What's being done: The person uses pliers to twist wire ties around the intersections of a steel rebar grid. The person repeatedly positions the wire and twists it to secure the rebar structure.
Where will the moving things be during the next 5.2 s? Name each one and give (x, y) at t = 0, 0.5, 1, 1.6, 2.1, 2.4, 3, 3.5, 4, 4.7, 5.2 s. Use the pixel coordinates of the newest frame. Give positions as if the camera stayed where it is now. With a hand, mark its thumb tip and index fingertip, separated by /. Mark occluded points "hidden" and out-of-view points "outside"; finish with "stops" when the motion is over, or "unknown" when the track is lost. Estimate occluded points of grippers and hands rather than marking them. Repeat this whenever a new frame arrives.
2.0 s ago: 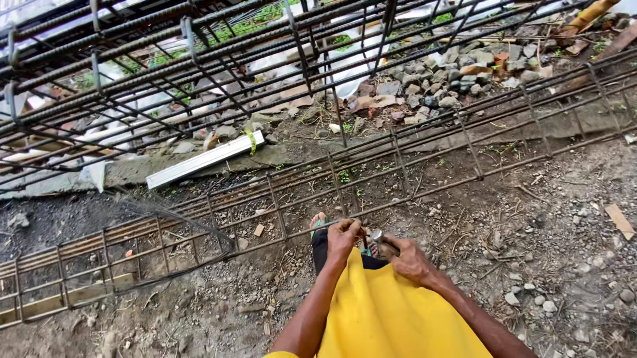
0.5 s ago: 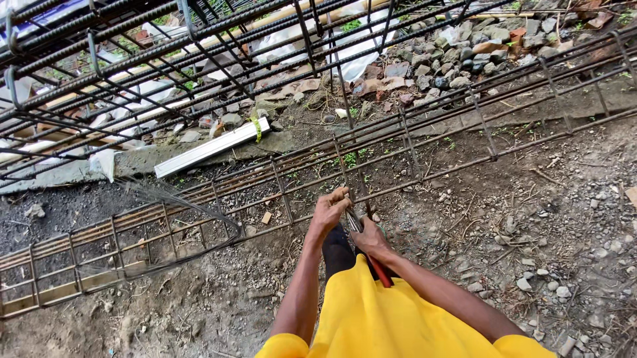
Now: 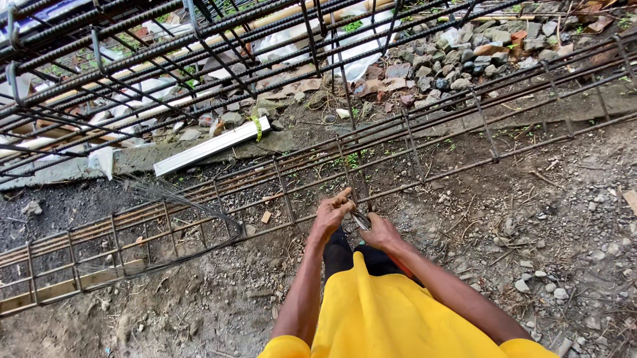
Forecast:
red-handled pliers: (374, 233) (388, 221) (374, 235) (364, 239) (365, 237) (362, 232) (365, 241) (363, 233) (360, 227) (422, 197) (423, 196)
left hand: (352, 206)/(355, 209) (347, 206)/(352, 210) (337, 211)/(341, 212) (349, 196)/(352, 199) (351, 197)/(350, 202) (348, 195)/(348, 197) (354, 205)/(350, 211) (338, 189)/(342, 195) (342, 191)/(347, 196) (383, 198)/(389, 205) (387, 202)/(393, 206)
right hand: (360, 231)/(367, 225) (389, 230)/(383, 226) (366, 244)/(368, 249) (345, 218)/(346, 232) (348, 217)/(348, 233) (347, 217)/(346, 235) (356, 236)/(359, 241) (346, 223)/(357, 218) (350, 225)/(356, 215) (407, 199)/(426, 201) (408, 202)/(428, 203)

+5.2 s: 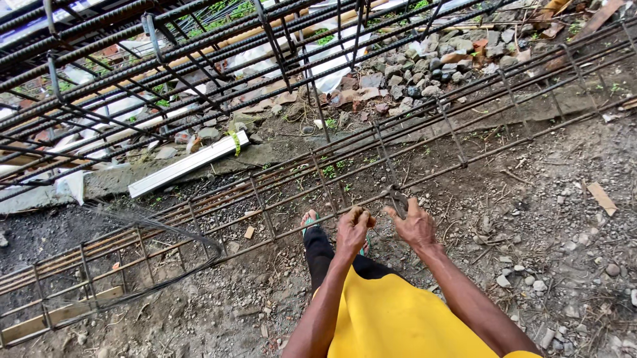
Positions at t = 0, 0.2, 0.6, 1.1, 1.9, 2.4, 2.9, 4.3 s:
red-handled pliers: (400, 205) (401, 206) (404, 204) (404, 206) (399, 200) (403, 198) (396, 237) (346, 199)
left hand: (366, 213)/(372, 217) (367, 213)/(374, 217) (367, 216)/(375, 221) (371, 221)/(378, 225) (363, 221)/(369, 227) (365, 221)/(369, 227) (367, 225)/(370, 229) (322, 184)/(322, 183)
right hand: (386, 212)/(405, 211) (386, 211)/(406, 211) (390, 212)/(410, 212) (393, 212)/(413, 213) (388, 209)/(409, 211) (393, 205)/(414, 203) (389, 244)/(385, 242) (338, 203)/(341, 202)

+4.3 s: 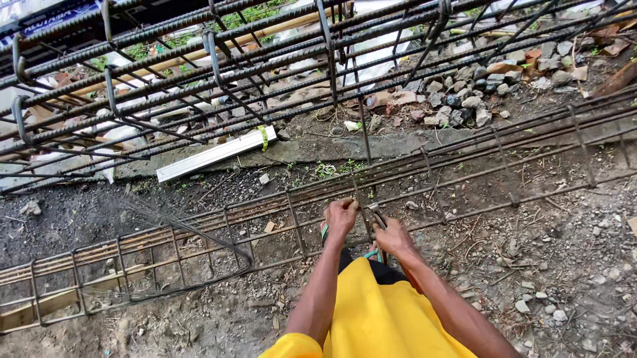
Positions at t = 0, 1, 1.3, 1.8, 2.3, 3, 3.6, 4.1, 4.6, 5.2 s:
red-handled pliers: (381, 225) (378, 237) (377, 237) (377, 237) (383, 234) (366, 209) (363, 217) (368, 202) (359, 199) (351, 211)
left hand: (356, 203)/(355, 201) (353, 202)/(356, 203) (360, 210)/(362, 210) (364, 203)/(352, 203) (358, 203)/(359, 206) (364, 208)/(363, 213) (364, 209)/(364, 210) (352, 218)/(355, 220) (356, 214)/(348, 220) (361, 218)/(357, 217)
right hand: (373, 229)/(375, 226) (365, 219)/(361, 222) (366, 218)/(362, 220) (366, 216)/(365, 222) (371, 213)/(371, 216) (366, 227)/(361, 224) (366, 230)/(367, 212) (363, 212)/(365, 217) (358, 215)/(361, 217) (350, 223)/(355, 227)

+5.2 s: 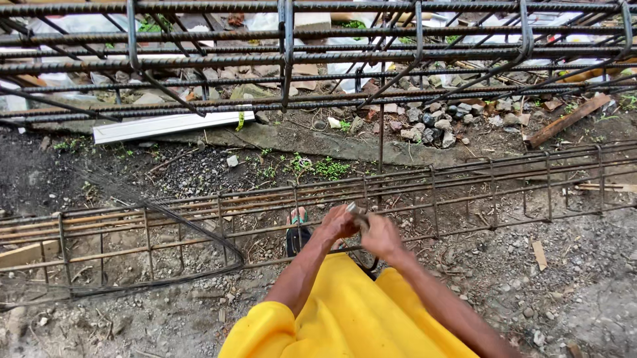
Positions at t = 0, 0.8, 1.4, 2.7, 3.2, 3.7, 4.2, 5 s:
red-handled pliers: (361, 220) (406, 256) (410, 250) (411, 244) (419, 251) (432, 236) (426, 237) (420, 246)
left hand: (360, 226)/(354, 223) (371, 241)/(372, 235) (371, 239)/(372, 247) (404, 243)/(407, 237) (415, 249)/(407, 249) (433, 257)/(433, 230) (434, 244)/(426, 240) (424, 253)/(424, 242)
right hand: (361, 233)/(363, 237) (394, 259)/(379, 248) (397, 247)/(386, 239) (419, 255)/(420, 245) (442, 281)/(447, 260) (456, 247)/(455, 235) (438, 261)/(433, 254) (414, 258)/(424, 274)

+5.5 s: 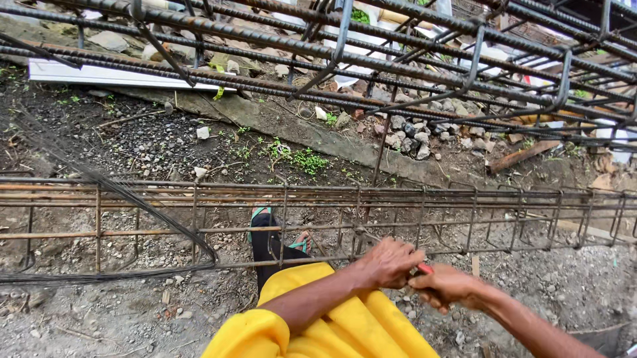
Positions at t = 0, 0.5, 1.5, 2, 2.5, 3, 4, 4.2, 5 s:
red-handled pliers: (414, 266) (414, 264) (414, 278) (389, 293) (385, 314) (438, 324) (409, 322) (403, 330) (509, 332)
left hand: (416, 267)/(414, 261) (418, 261)/(404, 264) (407, 281)/(417, 269) (375, 280)/(379, 283) (383, 325)/(381, 292) (405, 348)/(407, 342) (429, 290)/(436, 296) (421, 272)/(433, 289) (463, 268)/(458, 256)
right hand: (412, 284)/(421, 294) (423, 273)/(429, 270) (418, 290)/(422, 284) (394, 312)/(402, 298) (382, 342)/(377, 307) (429, 343)/(421, 329) (397, 321)/(392, 317) (406, 330)/(402, 334) (506, 327)/(508, 338)

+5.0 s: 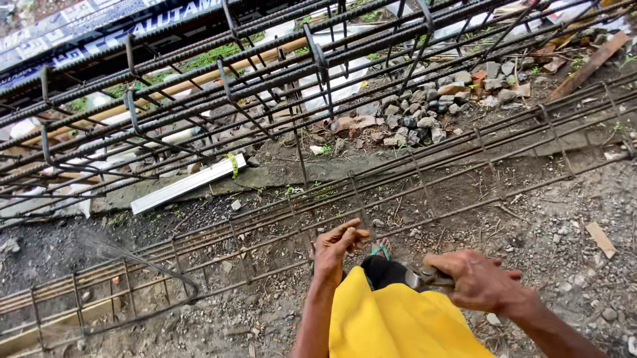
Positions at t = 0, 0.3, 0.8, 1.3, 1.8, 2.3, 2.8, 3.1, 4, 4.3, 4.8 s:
red-handled pliers: (443, 279) (431, 255) (419, 243) (402, 237) (417, 251) (404, 260) (390, 224) (390, 229) (389, 241) (390, 240) (384, 239)
left hand: (353, 229)/(359, 220) (381, 227)/(387, 222) (352, 211)/(353, 211) (367, 198)/(358, 207) (380, 215)/(385, 209) (374, 221)/(378, 222) (368, 200)/(363, 205) (364, 199)/(364, 203) (364, 199)/(351, 195) (366, 202)/(366, 193) (362, 196)/(361, 203)
right hand: (441, 276)/(442, 286) (414, 257)/(432, 265) (413, 245)/(417, 251) (387, 228)/(385, 229) (402, 253)/(397, 250) (397, 260)/(392, 259) (391, 234)/(387, 230) (380, 227)/(377, 225) (376, 222)/(374, 223) (377, 223)/(375, 224) (371, 221)/(367, 218)

